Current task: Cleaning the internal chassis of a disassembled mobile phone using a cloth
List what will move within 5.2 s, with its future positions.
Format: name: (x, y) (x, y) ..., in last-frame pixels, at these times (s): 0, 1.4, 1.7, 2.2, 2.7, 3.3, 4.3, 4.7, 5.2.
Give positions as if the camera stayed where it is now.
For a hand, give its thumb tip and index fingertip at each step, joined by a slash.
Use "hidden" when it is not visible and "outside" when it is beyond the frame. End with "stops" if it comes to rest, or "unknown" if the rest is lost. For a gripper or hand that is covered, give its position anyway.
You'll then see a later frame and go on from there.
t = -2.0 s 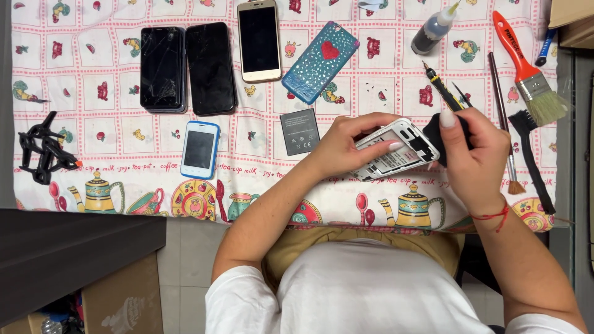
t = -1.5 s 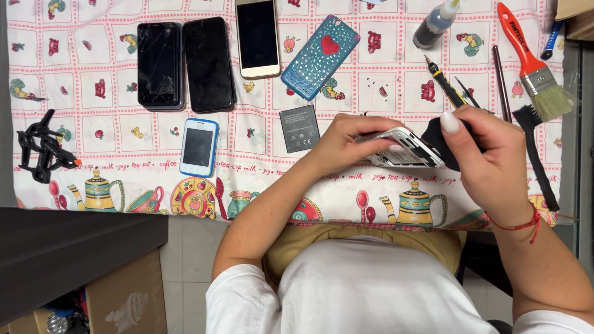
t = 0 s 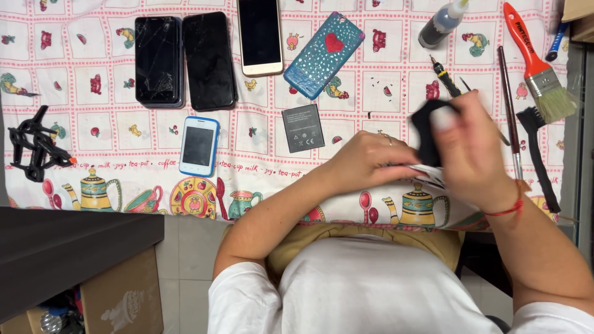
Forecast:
white disassembled phone chassis: (416, 175) (421, 162) (421, 158) (414, 150) (412, 149) (407, 139) stops
black cleaning cloth: (430, 128) (441, 107) (455, 109) (455, 129) (460, 123) (461, 110) (452, 121) (451, 126) (456, 118)
left hand: (416, 174)/(418, 166) (415, 159)/(420, 146) (415, 156)/(421, 145) (407, 148)/(411, 134) (407, 147)/(410, 135) (402, 135)/(407, 121) (401, 139)/(406, 123) (399, 141)/(407, 122) (403, 143)/(402, 131)
right hand: (442, 117)/(440, 114) (454, 87)/(452, 111) (472, 90)/(458, 103) (468, 123)/(470, 128) (467, 130)/(482, 113) (456, 117)/(486, 118) (439, 126)/(456, 125) (439, 129)/(449, 132) (454, 120)/(471, 121)

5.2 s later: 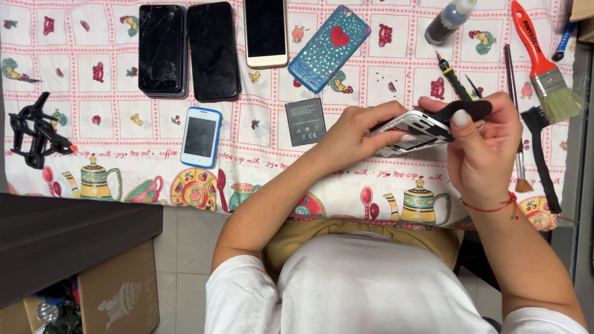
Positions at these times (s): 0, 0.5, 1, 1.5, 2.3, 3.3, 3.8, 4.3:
black cleaning cloth: (461, 112) (469, 118) (467, 112) (443, 112) (429, 112) (472, 111) (466, 103) (461, 109)
left hand: (407, 136)/(406, 124) (407, 142)/(404, 133) (403, 140)/(395, 130) (402, 139)/(399, 125) (402, 138)/(409, 115) (408, 142)/(399, 133) (404, 141)/(404, 125) (404, 137)/(399, 125)
right hand: (459, 114)/(476, 116) (472, 119)/(485, 123) (478, 110)/(481, 101) (434, 112)/(449, 118) (417, 112)/(429, 115) (485, 112)/(494, 116) (471, 98)/(482, 107) (452, 109)/(467, 120)

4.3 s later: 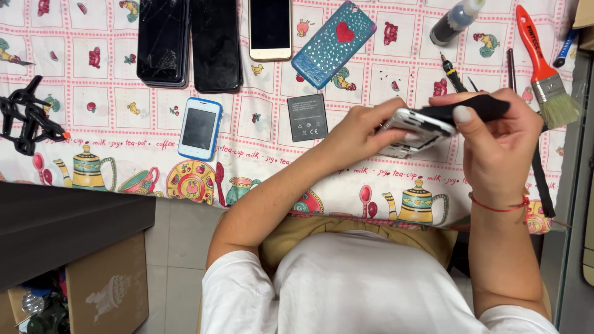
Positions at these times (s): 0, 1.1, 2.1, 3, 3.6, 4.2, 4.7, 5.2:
white disassembled phone chassis: (416, 132) (410, 129) (415, 132) (426, 127) (426, 131) (404, 115) (387, 121) (389, 123)
black cleaning cloth: (469, 109) (451, 103) (461, 111) (474, 99) (473, 110) (461, 102) (429, 141) (414, 142)
left hand: (409, 136)/(404, 123) (412, 134)/(400, 117) (410, 134)/(406, 127) (416, 136)/(431, 101) (411, 136)/(426, 112) (404, 115)/(404, 76) (393, 100)/(389, 71) (396, 101)/(391, 73)
right hand: (460, 108)/(474, 121) (430, 102)/(425, 98) (440, 112)/(437, 107) (469, 99)/(467, 101) (472, 113)/(463, 105) (469, 96)/(473, 98) (425, 142)/(423, 139) (417, 140)/(405, 151)

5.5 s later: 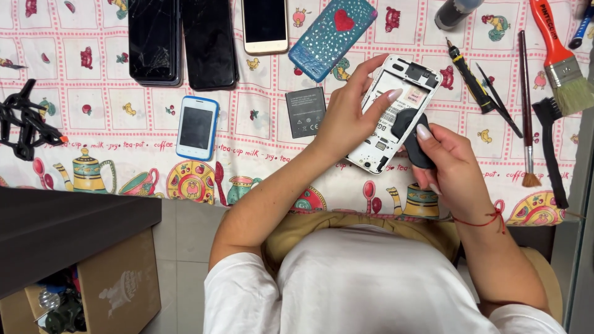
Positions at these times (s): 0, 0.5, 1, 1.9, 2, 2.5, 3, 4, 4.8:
white disassembled phone chassis: (392, 114) (387, 117) (382, 111) (384, 108) (384, 108) (377, 101) (377, 99) (382, 106) (386, 113)
black cleaning cloth: (416, 137) (415, 133) (458, 125) (397, 161) (398, 161) (400, 163) (404, 164) (406, 162) (418, 155)
left hand: (394, 94)/(387, 59) (392, 92)/(383, 66) (384, 86)/(384, 68) (395, 89)/(396, 67) (396, 87)/(398, 63) (387, 80)/(379, 48) (390, 82)/(371, 42) (394, 87)/(384, 47) (403, 93)/(397, 66)
right hand: (420, 130)/(404, 152) (418, 129)/(408, 146) (463, 123)/(449, 134) (393, 144)/(395, 148) (394, 145)/(394, 146) (395, 146)/(392, 144) (394, 144)/(394, 148) (402, 139)/(398, 144) (408, 135)/(410, 141)

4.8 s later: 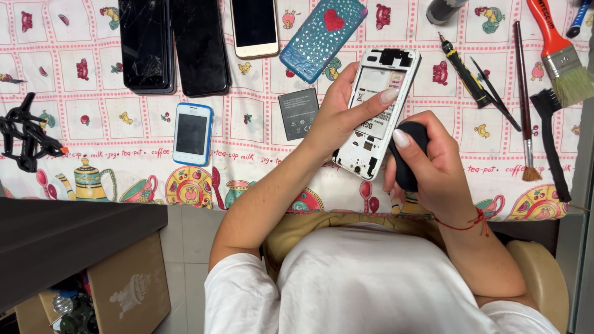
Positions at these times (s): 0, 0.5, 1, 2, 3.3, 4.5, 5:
white disassembled phone chassis: (376, 113) (382, 117) (381, 116) (377, 110) (359, 93) (360, 93) (366, 94)
black cleaning cloth: (408, 155) (411, 151) (413, 151) (469, 140) (390, 154) (380, 160) (381, 159)
left hand: (391, 93)/(385, 65) (398, 101)/(390, 72) (399, 99)/(384, 66) (390, 91)/(374, 59) (362, 70)/(363, 61) (354, 68)/(349, 52) (361, 70)/(361, 56)
right hand: (398, 136)/(401, 141) (403, 129)/(407, 136) (406, 128)/(411, 140) (466, 115)/(473, 123) (391, 136)/(395, 136) (383, 143)/(388, 150) (390, 144)/(395, 150)

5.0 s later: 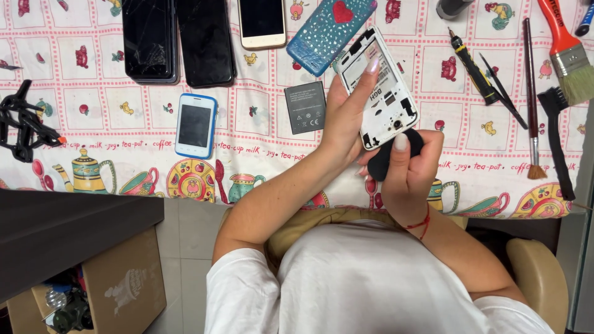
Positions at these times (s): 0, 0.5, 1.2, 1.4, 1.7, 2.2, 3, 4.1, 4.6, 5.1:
white disassembled phone chassis: (376, 89) (373, 85) (360, 77) (359, 77) (369, 79) (376, 85) (364, 72) (375, 83) (376, 81) (379, 87)
black cleaning cloth: (392, 155) (397, 155) (405, 157) (405, 157) (403, 156) (402, 152) (409, 147) (423, 147) (426, 150) (421, 154)
left hand: (373, 64)/(372, 51) (367, 62)/(359, 45) (356, 63)/(326, 38) (357, 64)/(322, 38) (364, 60)/(352, 43) (373, 60)/(374, 45) (363, 55)/(335, 41) (375, 61)/(371, 50) (374, 61)/(366, 45) (379, 65)/(373, 44)
right hand: (401, 140)/(405, 146) (409, 140)/(413, 144) (408, 131)/(414, 143) (408, 130)/(413, 142) (408, 134)/(412, 143) (415, 136)/(417, 140) (408, 124)/(416, 134) (443, 127)/(432, 130) (444, 126)/(430, 129) (439, 139)/(433, 140)

